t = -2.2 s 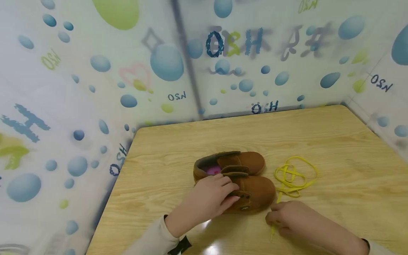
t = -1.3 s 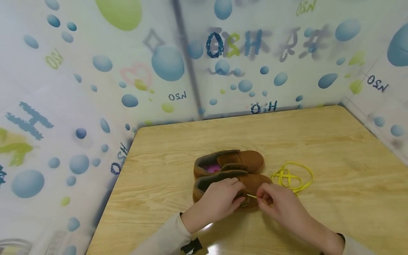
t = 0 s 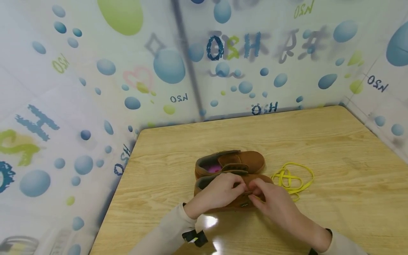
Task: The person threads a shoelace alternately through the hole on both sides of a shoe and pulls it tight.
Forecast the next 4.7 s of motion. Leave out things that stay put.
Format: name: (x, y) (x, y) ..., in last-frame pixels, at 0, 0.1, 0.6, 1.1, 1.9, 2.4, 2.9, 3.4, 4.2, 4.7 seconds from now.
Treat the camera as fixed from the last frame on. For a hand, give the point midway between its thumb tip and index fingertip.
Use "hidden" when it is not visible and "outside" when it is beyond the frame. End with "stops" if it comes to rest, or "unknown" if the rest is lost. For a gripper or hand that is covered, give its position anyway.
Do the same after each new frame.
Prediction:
yellow shoelace: (279, 185) (278, 185) (255, 198) (238, 176) (256, 199) (257, 199) (257, 198) (255, 198) (244, 180) (245, 168)
yellow shoelace: (295, 178) (295, 178) (295, 181) (291, 191) (285, 208) (285, 208) (285, 208) (285, 208) (285, 208) (281, 202)
left hand: (242, 189) (243, 190) (247, 176) (217, 128) (235, 170) (237, 171) (239, 169) (241, 170) (237, 175) (238, 193)
right hand: (246, 195) (246, 194) (247, 194) (247, 189) (241, 170) (241, 170) (243, 170) (242, 170) (256, 137) (296, 72)

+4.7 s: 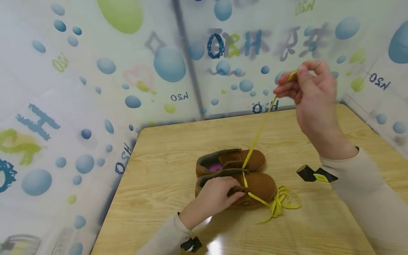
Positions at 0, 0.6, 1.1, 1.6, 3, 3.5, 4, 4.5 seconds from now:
yellow shoelace: (245, 167) (247, 185) (248, 175) (248, 176) (244, 183) stops
yellow shoelace: (282, 201) (284, 203) (284, 203) (284, 203) (268, 208) (279, 207) (298, 194) (298, 194)
left hand: (239, 192) (239, 190) (236, 188) (233, 186) (185, 150) (170, 145) (222, 187) (225, 188)
right hand: (297, 69) (242, 147) (244, 194) (243, 197) (267, 212) (285, 203) (260, 208) (254, 215)

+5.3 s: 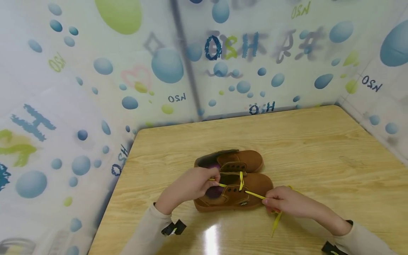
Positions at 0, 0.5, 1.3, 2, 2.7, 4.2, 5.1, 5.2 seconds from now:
yellow shoelace: (280, 213) (287, 217) (287, 206) stops
left hand: (214, 185) (206, 182) (204, 189) (225, 184) (226, 184) (213, 170) (206, 184) (209, 187)
right hand: (264, 207) (268, 206) (279, 194) (253, 160) (242, 176) (244, 181) (240, 191) (240, 191)

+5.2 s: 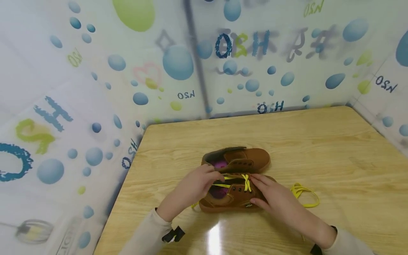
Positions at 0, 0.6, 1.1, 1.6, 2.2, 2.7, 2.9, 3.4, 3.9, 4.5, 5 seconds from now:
left hand: (217, 182) (218, 171) (212, 148) (238, 165) (232, 176) (231, 180) (231, 180) (231, 180) (231, 180) (229, 180) (234, 179)
right hand: (247, 188) (247, 188) (248, 184) (239, 160) (253, 139) (239, 170) (241, 170) (240, 169) (241, 169) (233, 169) (234, 170)

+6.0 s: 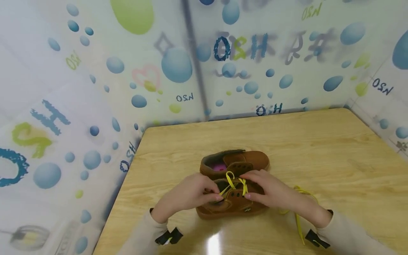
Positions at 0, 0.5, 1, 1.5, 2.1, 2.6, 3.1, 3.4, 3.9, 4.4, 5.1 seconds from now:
yellow shoelace: (237, 184) (240, 184) (240, 184) (240, 185) (240, 185) (241, 184) (243, 186) (242, 186) (241, 192) (238, 186) (236, 185)
left hand: (214, 197) (210, 187) (217, 195) (206, 174) (217, 195) (222, 187) (235, 187) (235, 189) (236, 188) (225, 195) (205, 179)
right hand: (239, 185) (239, 187) (238, 187) (238, 187) (238, 187) (238, 186) (239, 186) (240, 186) (235, 192) (236, 197) (238, 192)

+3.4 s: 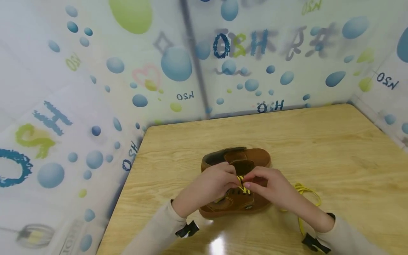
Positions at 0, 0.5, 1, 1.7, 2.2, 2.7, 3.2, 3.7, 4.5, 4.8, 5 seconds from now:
left hand: (235, 187) (237, 186) (226, 193) (206, 177) (227, 186) (216, 190) (224, 192) (222, 195) (212, 194) (213, 192) (216, 183)
right hand: (241, 184) (235, 189) (236, 194) (238, 190) (241, 185) (240, 184) (232, 187) (233, 187) (234, 184) stops

